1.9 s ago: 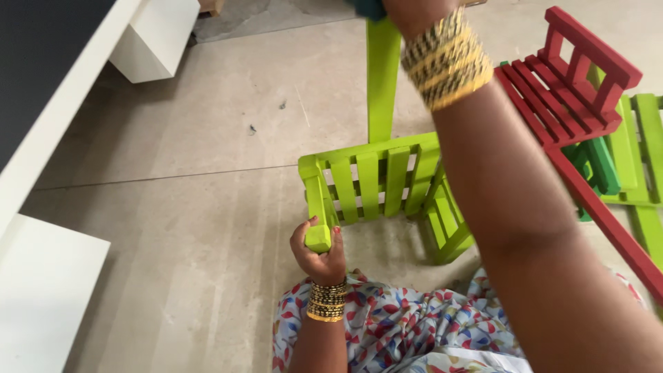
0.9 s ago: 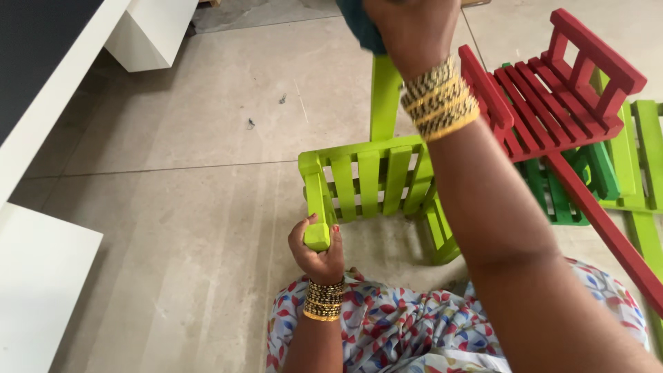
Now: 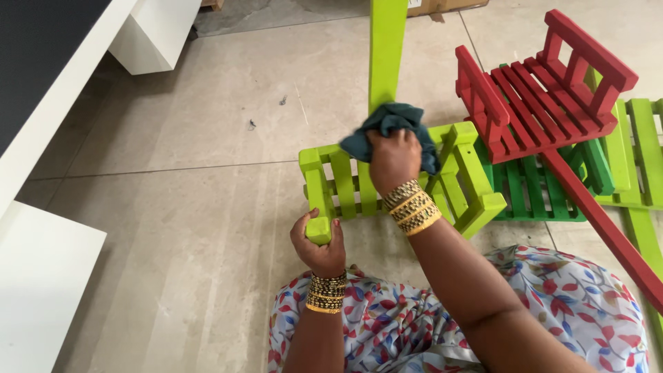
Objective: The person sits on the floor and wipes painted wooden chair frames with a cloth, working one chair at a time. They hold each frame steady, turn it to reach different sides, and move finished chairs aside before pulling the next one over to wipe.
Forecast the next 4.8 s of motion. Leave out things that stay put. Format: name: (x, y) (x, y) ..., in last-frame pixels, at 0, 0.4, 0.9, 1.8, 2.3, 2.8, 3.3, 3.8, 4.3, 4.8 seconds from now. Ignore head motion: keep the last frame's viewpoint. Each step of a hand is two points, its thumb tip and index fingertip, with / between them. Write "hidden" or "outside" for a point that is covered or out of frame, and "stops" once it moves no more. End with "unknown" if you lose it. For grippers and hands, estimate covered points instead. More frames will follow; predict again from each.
lime green wooden chair frame: (379, 174) (380, 166) (385, 163) (384, 162) (380, 161) (383, 163) (380, 160) (379, 164) stops
teal cloth: (392, 130) (346, 141) (332, 150) (357, 156) (366, 201) (389, 154) (387, 189) (398, 198) (410, 170) (353, 189)
right hand: (378, 150)/(369, 137) (357, 152)/(358, 149) (344, 173)/(342, 171) (355, 189)/(356, 154) (369, 220)/(364, 200) (384, 181)/(387, 144) (392, 214)/(388, 178) (390, 217)/(395, 184) (398, 192)/(415, 155) (358, 216)/(355, 182)

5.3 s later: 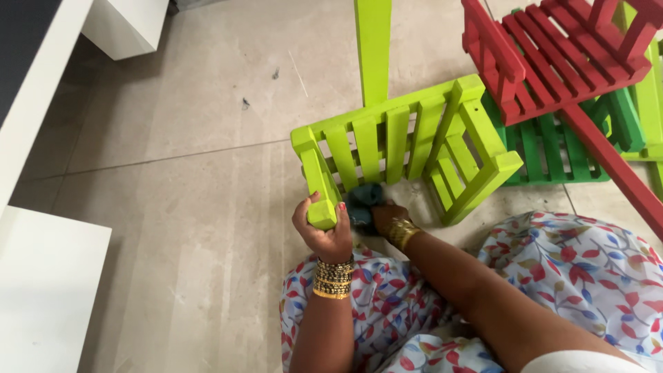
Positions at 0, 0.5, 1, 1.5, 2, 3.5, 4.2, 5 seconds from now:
teal cloth: (363, 204) (342, 177) (341, 178) (340, 187) (349, 192) (399, 196) (405, 209) (464, 204)
left hand: (341, 205)/(308, 198) (337, 207)/(305, 200) (337, 205)/(304, 198) (337, 204)/(306, 197) (340, 203)/(309, 197) (336, 208)/(308, 200) (333, 205)/(303, 198) (328, 192)/(297, 187)
right hand: (364, 229)/(368, 212) (332, 209)/(332, 188) (339, 208)/(337, 180) (341, 212)/(342, 206) (358, 210)/(344, 203) (411, 200)/(413, 196) (420, 216)/(423, 208) (464, 207)/(470, 193)

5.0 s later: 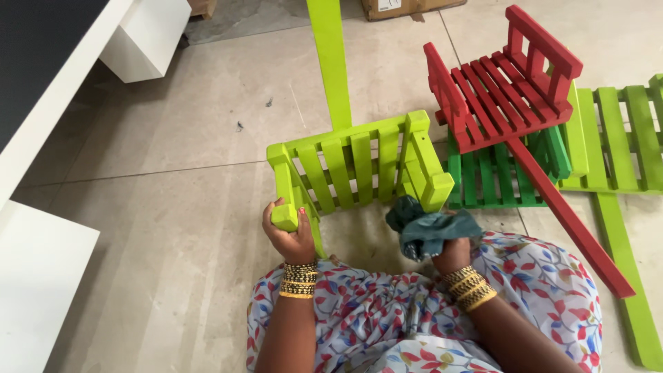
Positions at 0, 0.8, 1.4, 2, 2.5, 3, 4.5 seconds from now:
lime green wooden chair frame: (350, 168) (335, 157) (335, 157) (340, 160) (327, 142) (349, 144) (337, 190)
teal cloth: (427, 228) (427, 207) (451, 198) (421, 213) (413, 158) (409, 195) (427, 182)
left hand: (301, 210)/(272, 203) (383, 247)/(379, 241) (406, 234)/(398, 230) (272, 193)/(282, 189) (314, 193)/(318, 183) (417, 212)/(363, 177) (262, 87)/(238, 96)
right hand: (427, 231)/(432, 218) (414, 220)/(430, 199) (445, 197)/(457, 188) (410, 217)/(432, 198) (400, 156)/(408, 142) (386, 222)/(385, 201) (408, 192)/(424, 180)

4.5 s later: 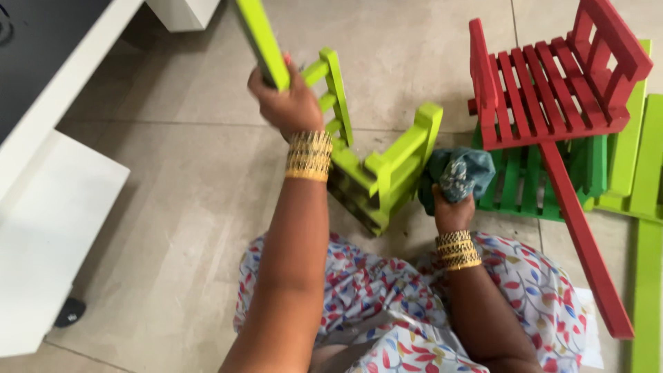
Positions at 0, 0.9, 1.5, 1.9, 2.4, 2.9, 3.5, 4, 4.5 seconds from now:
lime green wooden chair frame: (357, 171) (363, 154) (364, 155) (372, 152) (380, 149) (375, 148) (374, 153) (368, 154) (369, 151)
teal cloth: (456, 176) (473, 177) (460, 140) (414, 131) (354, 120) (363, 191) (327, 207) (281, 175) (386, 215)
left hand: (287, 55)/(264, 62) (356, 50)/(338, 62) (339, 29)/(358, 21) (363, 112)/(372, 116) (324, 110)/(368, 103) (383, 83)/(379, 76) (381, 95)/(382, 99) (377, 98)/(376, 105) (376, 93)/(377, 98)
right hand: (432, 183)/(453, 173) (450, 177)/(471, 170) (442, 146)/(476, 127) unknown

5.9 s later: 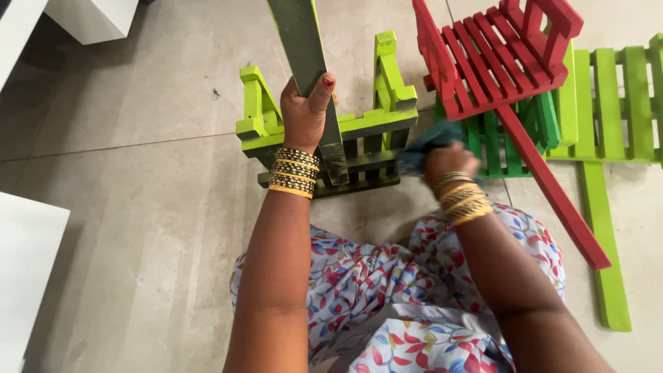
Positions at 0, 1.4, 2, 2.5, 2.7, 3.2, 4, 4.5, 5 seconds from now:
teal cloth: (429, 147) (395, 193) (391, 194) (335, 199) (351, 197) (388, 193) (377, 191) stops
left hand: (329, 77)/(329, 83) (333, 78)/(328, 79) (334, 89)/(327, 88) (334, 92)/(327, 92) (336, 91)/(328, 92) (339, 91)/(333, 89) (336, 91)/(329, 89) (332, 94)/(324, 95) (332, 88)/(325, 89)
right hand: (422, 165)/(431, 162) (387, 213)/(401, 183) (406, 198)/(412, 193) (303, 220)/(306, 214) (304, 218)/(308, 214) (388, 207)/(398, 201) (381, 198)/(388, 195) (316, 210)/(319, 208) (383, 205)/(387, 196)

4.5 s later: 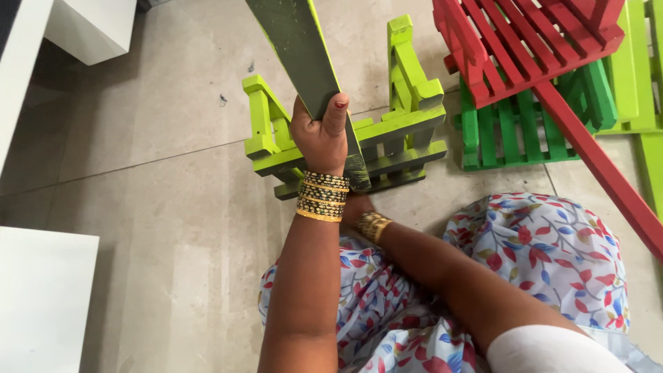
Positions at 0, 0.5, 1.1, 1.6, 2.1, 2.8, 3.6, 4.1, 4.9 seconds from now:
teal cloth: (397, 182) (397, 182) (411, 179) (445, 136) (426, 155) (407, 166) (443, 141) (433, 109) (438, 96)
left hand: (341, 96)/(332, 95) (341, 89)/(333, 89) (342, 92)/(333, 89) (342, 88)/(334, 88) (342, 88)/(333, 88) (343, 84)/(336, 80) (344, 86)/(336, 83) (345, 83)/(338, 82) (347, 81)/(339, 76)
right hand: (335, 210)/(338, 206) (405, 198)/(408, 187) (430, 185)/(432, 182) (460, 145)/(467, 122) (425, 178)/(416, 164) (413, 183)/(402, 170) (442, 161)/(443, 145) (442, 114)/(441, 93) (439, 109)/(443, 90)

